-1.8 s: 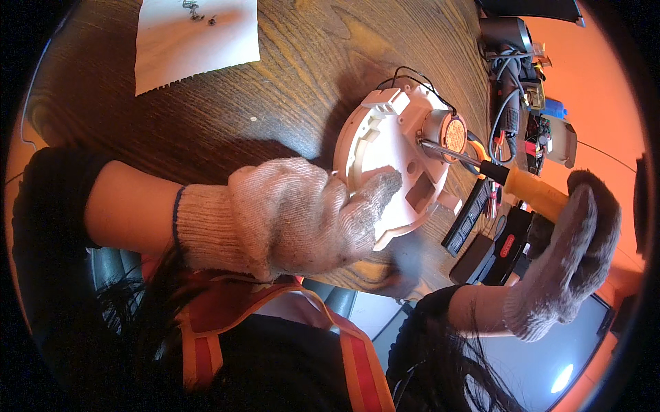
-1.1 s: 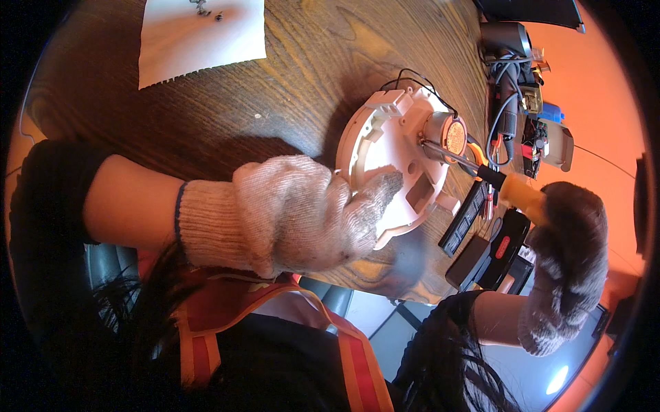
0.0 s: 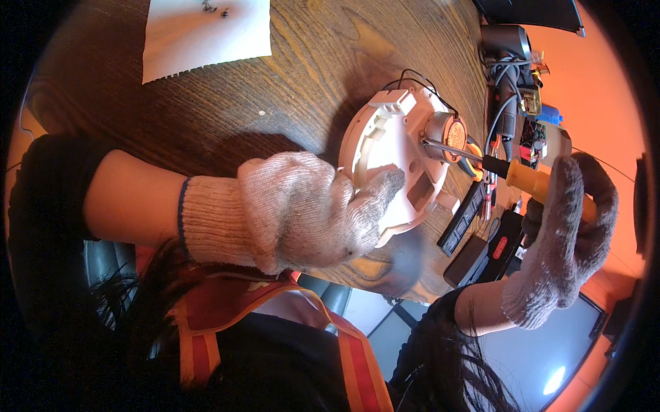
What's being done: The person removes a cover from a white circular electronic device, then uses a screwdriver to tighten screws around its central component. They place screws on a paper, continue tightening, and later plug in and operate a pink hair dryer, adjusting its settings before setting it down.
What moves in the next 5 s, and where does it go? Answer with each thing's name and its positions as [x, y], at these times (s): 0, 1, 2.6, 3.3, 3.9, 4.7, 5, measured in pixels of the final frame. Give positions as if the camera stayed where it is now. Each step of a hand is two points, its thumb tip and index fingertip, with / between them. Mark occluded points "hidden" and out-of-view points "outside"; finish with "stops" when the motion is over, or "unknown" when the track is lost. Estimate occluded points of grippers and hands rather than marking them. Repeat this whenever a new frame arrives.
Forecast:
yellow-handled screwdriver: [515, 174] [513, 176] [516, 174] [519, 171] [512, 193] [517, 179] [519, 175]
left hand: [366, 228]/[383, 180] [357, 216]/[374, 175] [368, 217]/[362, 178] [365, 215]/[369, 177] [364, 210]/[378, 172] [361, 206]/[374, 167] [366, 210]/[387, 171]
right hand: [562, 181]/[575, 166] [568, 201]/[597, 154] [585, 204]/[611, 172] [578, 176]/[603, 155] [571, 227]/[604, 203] [580, 212]/[606, 174] [584, 209]/[608, 170]

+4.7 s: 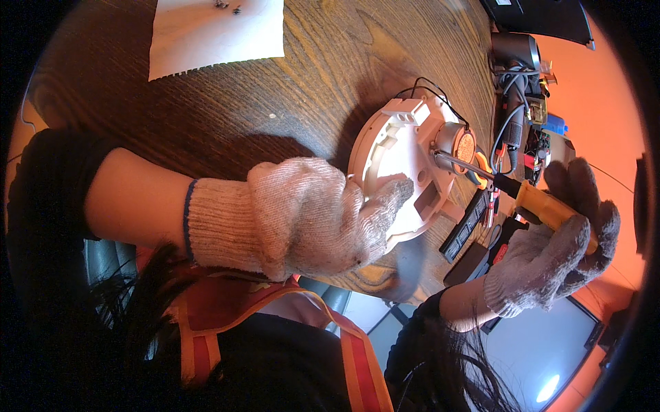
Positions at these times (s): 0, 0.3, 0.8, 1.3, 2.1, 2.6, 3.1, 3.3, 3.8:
yellow-handled screwdriver: [524, 194] [526, 189] [521, 201] [516, 211] [511, 217] [518, 209] [522, 199] [519, 206] [524, 199]
left hand: [368, 214]/[383, 175] [372, 217]/[395, 179] [371, 222]/[391, 184] [370, 221]/[385, 187] [365, 220]/[372, 190] [368, 218]/[371, 193] [367, 213]/[366, 193] [366, 216]/[363, 196] [370, 219]/[377, 190]
right hand: [582, 229]/[611, 194] [586, 227]/[613, 189] [592, 228]/[593, 191] [558, 249]/[577, 211] [555, 243]/[584, 231] [567, 226]/[583, 215] [589, 240]/[597, 204] [587, 249]/[597, 229] [583, 215]/[605, 200]

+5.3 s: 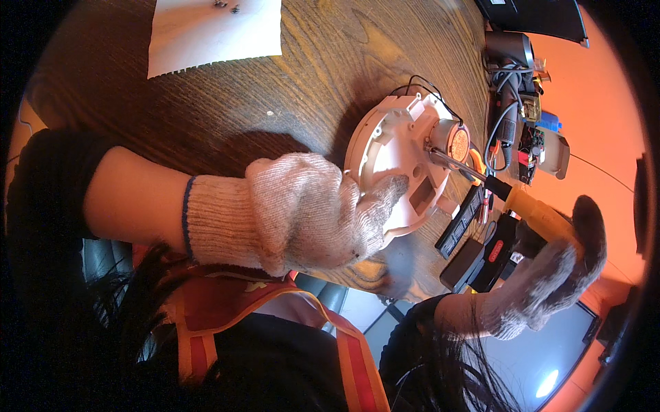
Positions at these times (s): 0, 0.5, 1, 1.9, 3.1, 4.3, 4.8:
yellow-handled screwdriver: [517, 199] [517, 197] [517, 194] [529, 211] [474, 182] [503, 208] [514, 247]
left hand: [368, 214]/[388, 175] [367, 216]/[380, 178] [379, 212]/[405, 171] [367, 222]/[381, 192] [359, 169]/[400, 115] outside [364, 171]/[433, 49]
right hand: [568, 232]/[586, 213] [573, 221]/[590, 200] [568, 224]/[589, 205] [568, 244]/[579, 235] [480, 196]/[528, 194] [519, 234]/[531, 231] [536, 276]/[550, 269]

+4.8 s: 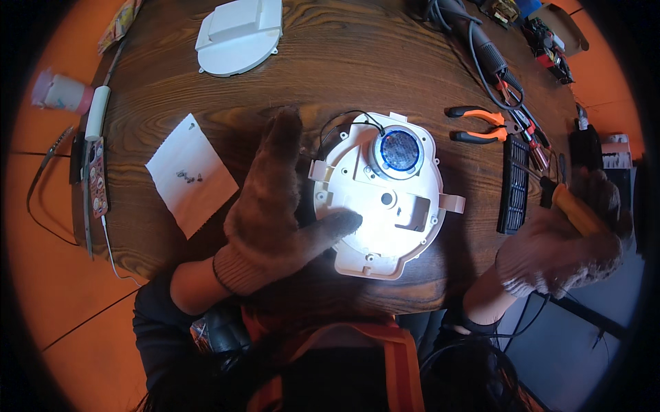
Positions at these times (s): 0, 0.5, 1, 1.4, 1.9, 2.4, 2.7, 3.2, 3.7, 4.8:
yellow-handled screwdriver: [559, 195] [515, 181] [484, 220] [484, 220] [475, 216] [476, 214] [477, 203] [459, 166] [420, 152] [383, 155]
white circular device: [382, 198] [381, 195] [379, 197] [379, 195] [370, 190] [370, 188] [368, 188] [367, 190] [363, 187] [380, 211]
left hand: [348, 222]/[292, 113] [343, 249]/[293, 134] [351, 252]/[304, 138] [334, 246]/[300, 130] [342, 249]/[290, 136] [331, 239]/[284, 129] [324, 235]/[281, 128] [348, 255]/[371, 236] [347, 248]/[384, 229] [331, 257]/[356, 237]
right hand: [598, 219]/[619, 190] [493, 189]/[493, 134] [450, 218]/[465, 197] [447, 220]/[462, 199] [439, 215]/[456, 187] [437, 212]/[450, 185] [448, 199]/[454, 176] [414, 195]/[441, 102] [380, 180]/[383, 105] [370, 171]/[373, 120]

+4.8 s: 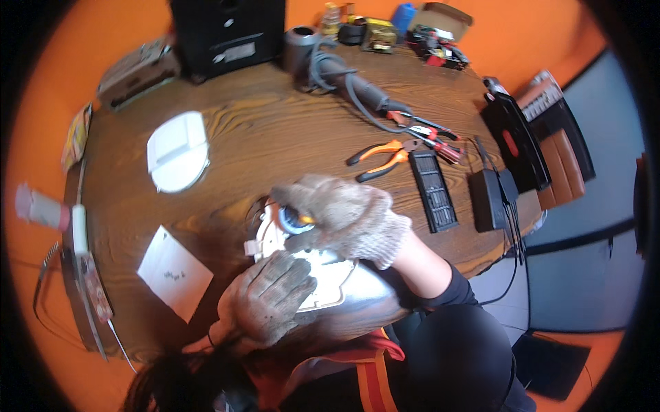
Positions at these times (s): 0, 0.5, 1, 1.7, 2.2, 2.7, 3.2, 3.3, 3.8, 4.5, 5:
yellow-handled screwdriver: [305, 218] [294, 197] [284, 176] [277, 186] stops
pair of grey work gloves: hidden hidden hidden hidden hidden [338, 37] [209, 63] [213, 59] [295, 97] [287, 124] [287, 124]
left hand: [297, 305]/[309, 285] [308, 316]/[308, 291] [285, 315]/[283, 300] [128, 205]/[161, 182] [142, 151]/[175, 103] [241, 190]/[226, 143] [208, 55]/[193, 53] [214, 65]/[193, 51] [274, 107]/[291, 83] [229, 246]/[231, 209] outside
right hand: [296, 234]/[287, 198] [293, 145]/[295, 138] [284, 146]/[285, 128] [231, 331]/[195, 304] [192, 157]/[185, 111] outside [263, 136]/[240, 108] [425, 167]/[435, 119] unknown

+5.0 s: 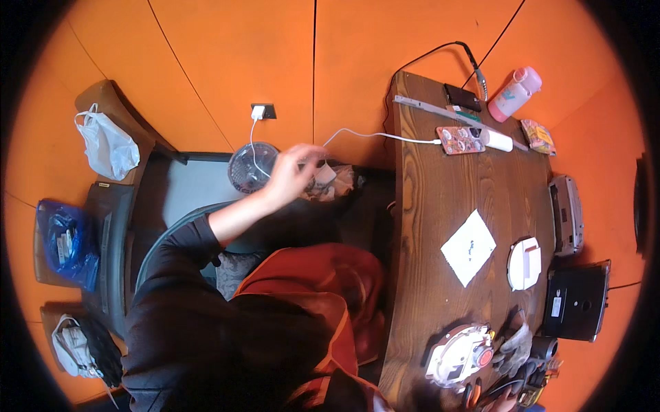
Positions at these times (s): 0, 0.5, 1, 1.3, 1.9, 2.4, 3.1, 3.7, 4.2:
grey and pink hair dryer: [538, 366] [558, 408] hidden [565, 309] [442, 245] [383, 247] [366, 279] [411, 187] [326, 135]
white charger with cable: [258, 112] [258, 112] [258, 112] [258, 112] [261, 113] [258, 118] [488, 188] [492, 192] [492, 192]
left hand: [314, 159]/[323, 151] [318, 140]/[328, 133] [382, 214]/[399, 212] [302, 147]/[311, 140] [272, 122]/[255, 118] [263, 126]/[252, 126] [480, 199]/[490, 174] [357, 140]/[381, 140] [299, 150]/[329, 159]
right hand: [508, 381]/[519, 379] outside outside [483, 396]/[487, 344] [369, 287]/[391, 273] [361, 277]/[376, 266] [340, 322]/[349, 302] [355, 259]/[373, 242] [344, 222]/[365, 202]

